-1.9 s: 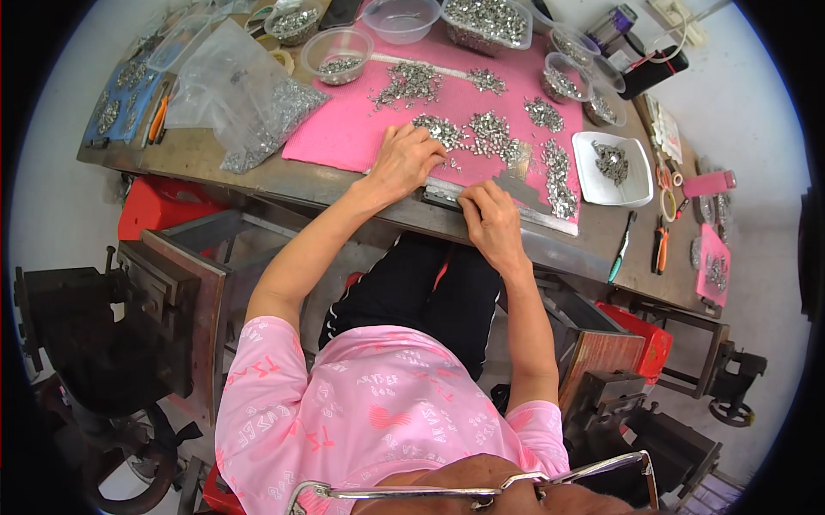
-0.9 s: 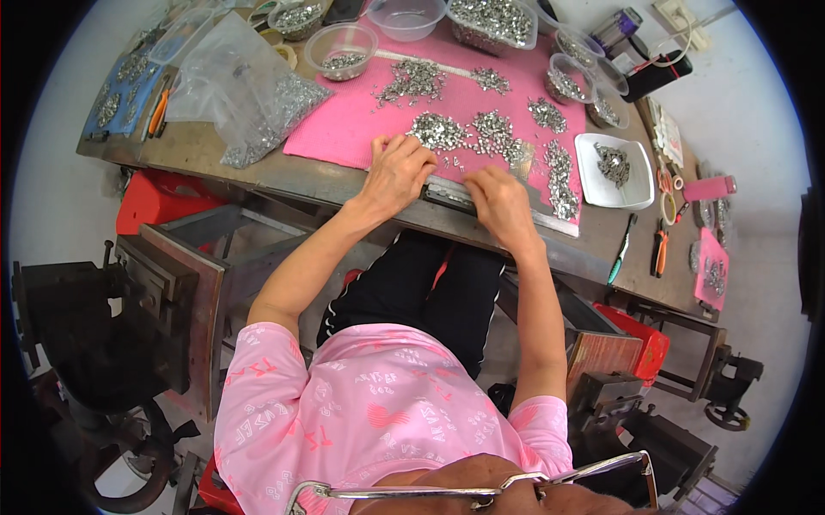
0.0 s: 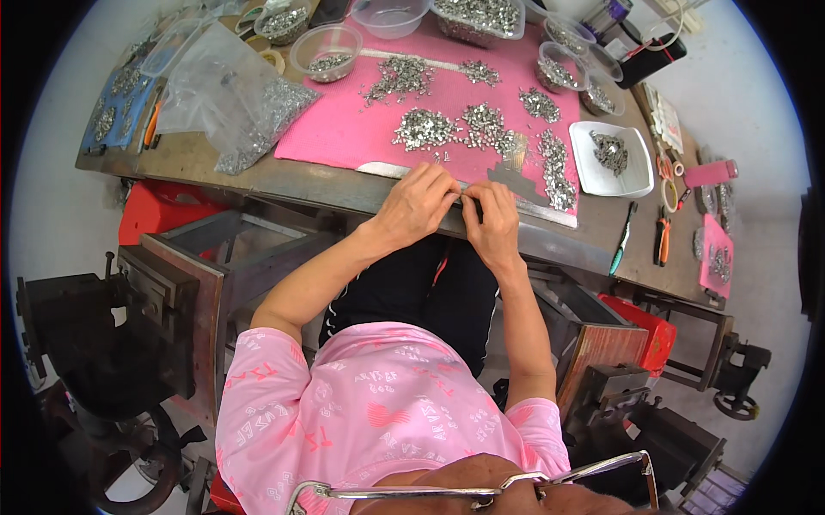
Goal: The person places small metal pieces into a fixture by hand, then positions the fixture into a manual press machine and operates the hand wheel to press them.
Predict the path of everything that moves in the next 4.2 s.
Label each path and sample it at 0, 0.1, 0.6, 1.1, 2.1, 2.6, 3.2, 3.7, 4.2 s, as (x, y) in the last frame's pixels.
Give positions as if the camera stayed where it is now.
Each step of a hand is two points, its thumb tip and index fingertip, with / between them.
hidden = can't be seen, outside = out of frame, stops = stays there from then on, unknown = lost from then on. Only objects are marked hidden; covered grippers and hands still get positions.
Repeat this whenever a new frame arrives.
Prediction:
left hand: (449, 196)/(450, 189) (450, 197)/(451, 191) (430, 152)/(432, 145) (437, 160)/(435, 155) (460, 200)/(460, 193) (461, 207)/(461, 200) (443, 169)/(443, 165) (440, 166)/(439, 164) (465, 190)/(465, 185)
right hand: (466, 198)/(470, 194) (466, 197)/(470, 194) (464, 178)/(466, 175) (461, 171)/(467, 170) (479, 192)/(483, 185) (447, 157)/(451, 152) (471, 167)/(473, 164) (484, 203)/(488, 199) (483, 206)/(486, 200)

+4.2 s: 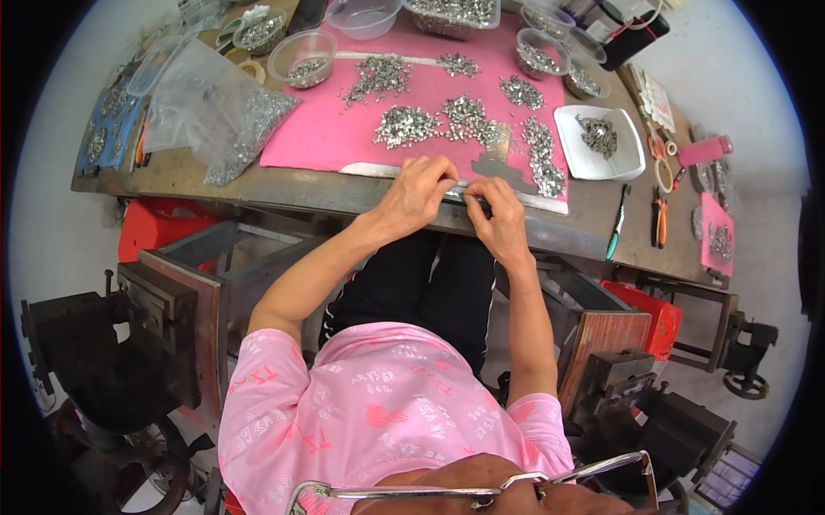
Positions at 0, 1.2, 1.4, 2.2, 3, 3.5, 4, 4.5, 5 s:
long hinged metal fixture: (456, 197) (451, 193) (475, 216) (614, 376) (614, 383) stops
silver metal link strip: hidden (453, 190) (479, 215) (616, 379) (615, 386) hidden hidden hidden hidden
left hand: (451, 183)/(450, 179) (413, 196)/(409, 169) (435, 210)/(438, 189) (632, 364)/(641, 364) (580, 399)/(624, 373) (590, 402)/(631, 378) (589, 401)/(629, 377) (631, 369)/(644, 358) (614, 383)/(634, 376)
right hand: (470, 199)/(472, 193) (487, 224)/(497, 191) (504, 260)/(526, 229) (587, 375)/(595, 396) outside outside outside unknown

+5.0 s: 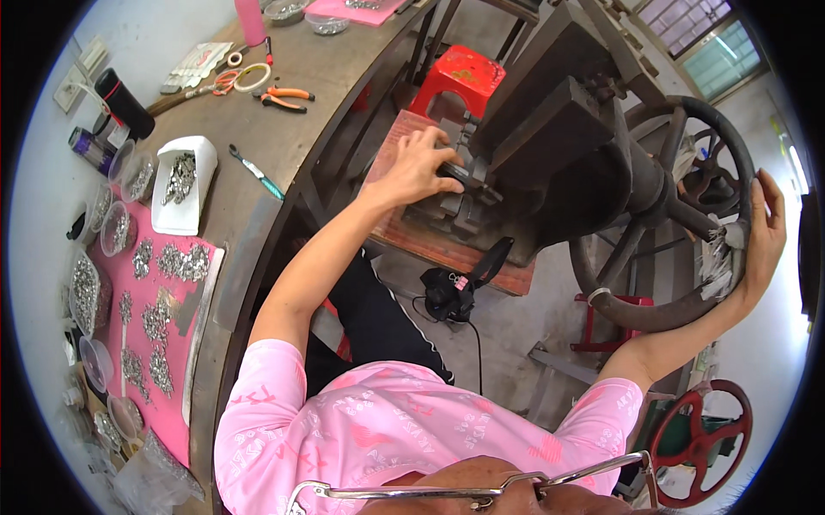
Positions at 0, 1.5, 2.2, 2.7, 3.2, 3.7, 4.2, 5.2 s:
long hinged metal fixture: (464, 179) (191, 358) (176, 394) (180, 394) (169, 396) (149, 405) stops
large dark press hand wheel: (663, 206) outside stops
left hand: (454, 185)/(455, 153) (209, 353)/(196, 347) (200, 427)/(188, 417) (214, 375)/(189, 374) (218, 372)/(193, 371) (205, 368)/(183, 366) (164, 274)/(162, 270) (194, 345)/(192, 344)
right hand: (756, 182)/(759, 170) (228, 328)/(202, 308) (224, 329)/(202, 307) (222, 329)/(202, 311) (199, 323)/(191, 325) (188, 250)/(182, 250) (177, 263)/(174, 260) (201, 288)/(197, 288)

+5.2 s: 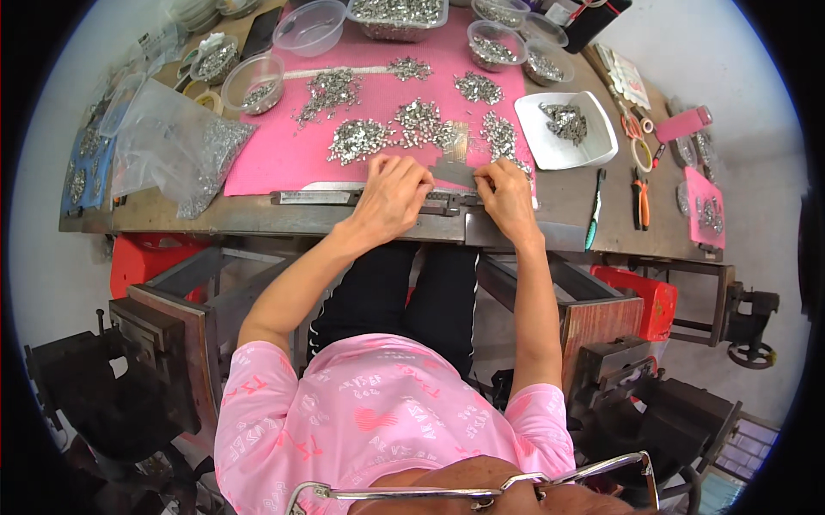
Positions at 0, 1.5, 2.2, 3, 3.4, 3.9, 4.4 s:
left hand: (425, 187)/(424, 184) (427, 183)/(428, 178) (478, 118)/(478, 115) (424, 192)/(422, 187) (421, 199)/(422, 192) (434, 202)/(427, 184) (417, 198)/(421, 192)
right hand: (480, 177)/(480, 173) (482, 132)/(485, 130) (484, 190)/(488, 187) (452, 197)/(455, 193) (476, 178)/(480, 174) (499, 125)/(501, 123) (515, 197)/(515, 191)

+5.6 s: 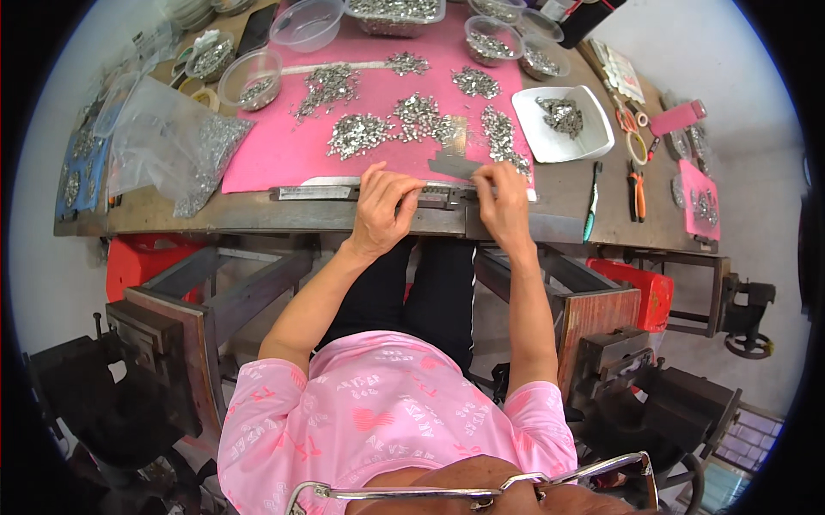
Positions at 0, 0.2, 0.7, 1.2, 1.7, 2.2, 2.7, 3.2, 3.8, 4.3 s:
long hinged metal fixture: (427, 197) (425, 197) (426, 197) (403, 194) (403, 194) (393, 194) stops
left hand: (414, 190)/(419, 183) (413, 190)/(417, 184) (416, 192)/(420, 185) (384, 188)/(348, 152) (335, 161)/(333, 149) (337, 159)/(336, 154) (332, 160)/(331, 156) (333, 162)/(329, 159) (378, 190)/(376, 184) (382, 189)/(383, 180)
right hand: (476, 181)/(478, 179) (452, 194)/(454, 190) (453, 193)/(455, 187) (454, 190)/(457, 187) (450, 179)/(452, 177) (391, 151)/(394, 147) (400, 183)/(404, 179) (402, 191)/(400, 187) (403, 154)/(405, 151) (384, 149)/(388, 145)

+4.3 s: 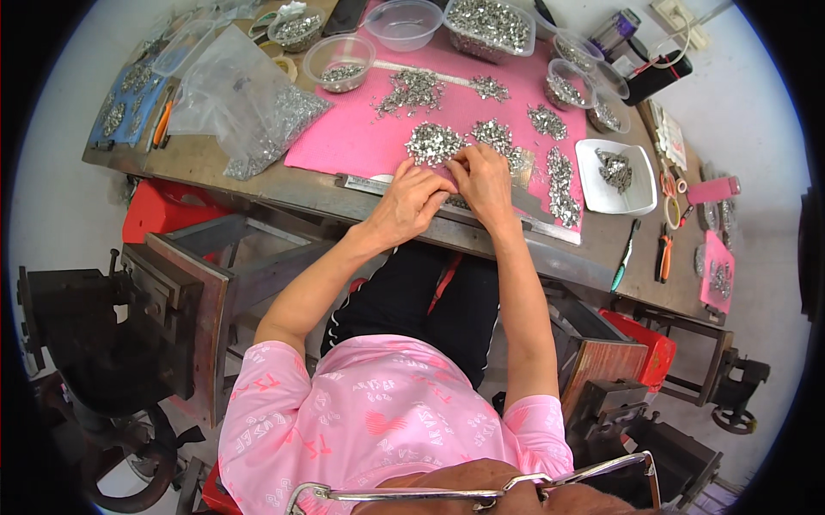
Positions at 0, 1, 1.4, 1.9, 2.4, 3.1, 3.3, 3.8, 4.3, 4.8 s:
left hand: (445, 201)/(448, 193) (450, 203)/(451, 189) (460, 204)/(455, 187) (458, 210)/(456, 199) (456, 204)/(454, 198) (456, 206)/(455, 203) (452, 205)/(454, 201) (445, 200)/(448, 183) (400, 189)/(409, 170) (402, 165)/(398, 160)
right hand: (452, 163)/(458, 161) (465, 208)/(470, 204) (474, 206)/(475, 200) (492, 206)/(493, 200) (491, 207)/(491, 200) (490, 206)/(491, 201) (489, 207)/(490, 201) (487, 202)/(487, 196) (466, 176)/(461, 167) (463, 169)/(461, 165)

